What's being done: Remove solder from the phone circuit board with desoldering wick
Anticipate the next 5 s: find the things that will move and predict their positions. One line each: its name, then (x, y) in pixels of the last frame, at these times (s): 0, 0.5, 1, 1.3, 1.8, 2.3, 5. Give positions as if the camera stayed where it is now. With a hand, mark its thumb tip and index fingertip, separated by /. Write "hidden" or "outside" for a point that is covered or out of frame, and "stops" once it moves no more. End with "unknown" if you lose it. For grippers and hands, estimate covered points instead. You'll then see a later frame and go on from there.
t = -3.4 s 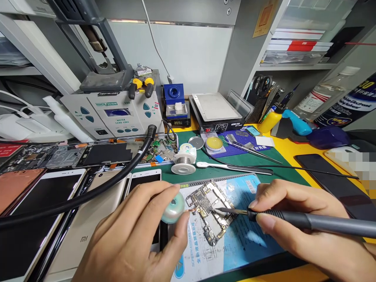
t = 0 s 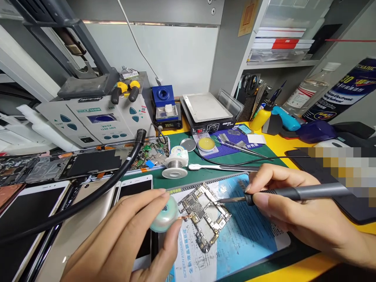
green desoldering wick spool: hidden hidden hidden (150, 235) (141, 214) (142, 206) (152, 205)
grey-handled soldering iron: (288, 194) (286, 178) (282, 176) (283, 176) (279, 179) (271, 180) (244, 216)
right hand: (247, 192)/(254, 200) (250, 172)/(257, 184) (251, 171)/(257, 186) (251, 170)/(260, 187) (251, 172)/(256, 186) (240, 180)/(247, 176) (215, 216)/(211, 220)

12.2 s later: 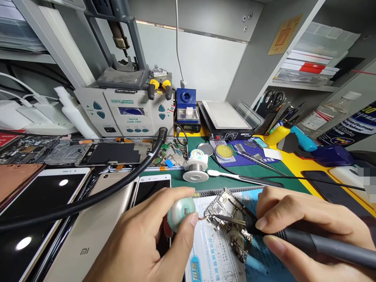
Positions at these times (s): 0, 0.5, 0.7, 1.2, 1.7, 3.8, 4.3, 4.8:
green desoldering wick spool: hidden hidden hidden (180, 215) (180, 215) hidden hidden (188, 228)
grey-handled soldering iron: (305, 242) (296, 242) (294, 242) (300, 246) (294, 245) (304, 251) (311, 250) (309, 251)
right hand: (259, 228)/(266, 238) (254, 234)/(257, 242) (251, 231)/(254, 240) (259, 239)/(264, 249) (250, 237)/(254, 245) (263, 247)/(267, 255) (273, 237)/(282, 255) (269, 237)/(277, 255)

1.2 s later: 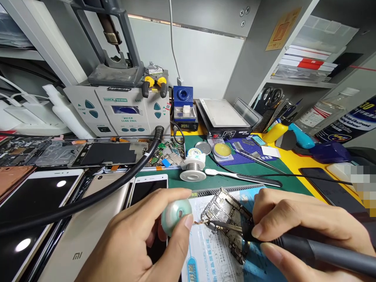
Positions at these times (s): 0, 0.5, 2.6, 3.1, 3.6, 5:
green desoldering wick spool: (177, 217) (176, 216) hidden hidden (185, 230) (183, 228)
grey-handled soldering iron: (300, 247) (293, 245) (303, 252) (311, 251) (309, 251) (304, 253)
right hand: (257, 239)/(262, 250) (249, 237)/(253, 246) (261, 247)/(265, 257) (271, 237)/(281, 256) (267, 238)/(276, 257) (264, 243)/(271, 264)

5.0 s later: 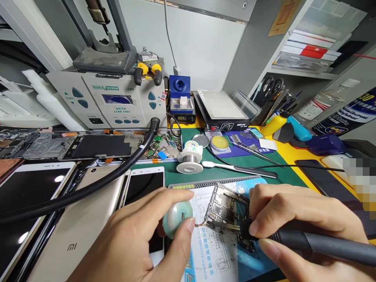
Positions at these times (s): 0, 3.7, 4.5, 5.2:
green desoldering wick spool: (178, 219) (154, 202) (181, 223) (184, 226)
grey-handled soldering iron: (297, 240) (299, 239) (321, 210) (311, 233)
phone circuit board: (230, 213) (227, 225) (223, 220) (223, 220)
left hand: (185, 214)/(194, 195) (175, 209)/(167, 181) (192, 225)/(194, 201) (194, 224)/(195, 202)
right hand: (258, 231)/(264, 251) (253, 263)/(231, 204) (272, 210)/(275, 210) (260, 233)/(268, 243)

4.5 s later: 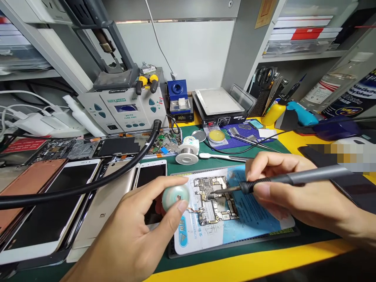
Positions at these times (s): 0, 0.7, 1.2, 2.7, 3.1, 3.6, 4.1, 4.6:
green desoldering wick spool: (176, 198) (178, 200) (179, 200) (180, 201) (180, 201) (180, 206) (182, 203) (183, 203)
grey-handled soldering iron: (285, 180) (280, 201) (277, 202) (276, 202) (275, 202) (277, 204) (276, 203) (274, 206)
left hand: (184, 199)/(187, 182) (185, 198)/(188, 183) (191, 196)/(188, 182) (185, 199)/(191, 186) (185, 200)/(192, 186) (184, 208)/(191, 190) (197, 221)/(195, 179) (195, 218)/(197, 178)
right hand: (246, 183)/(252, 185) (240, 204)/(246, 211) (237, 206)/(242, 210) (240, 203)/(241, 211) (241, 201)/(240, 210) (238, 205)/(239, 212) stops

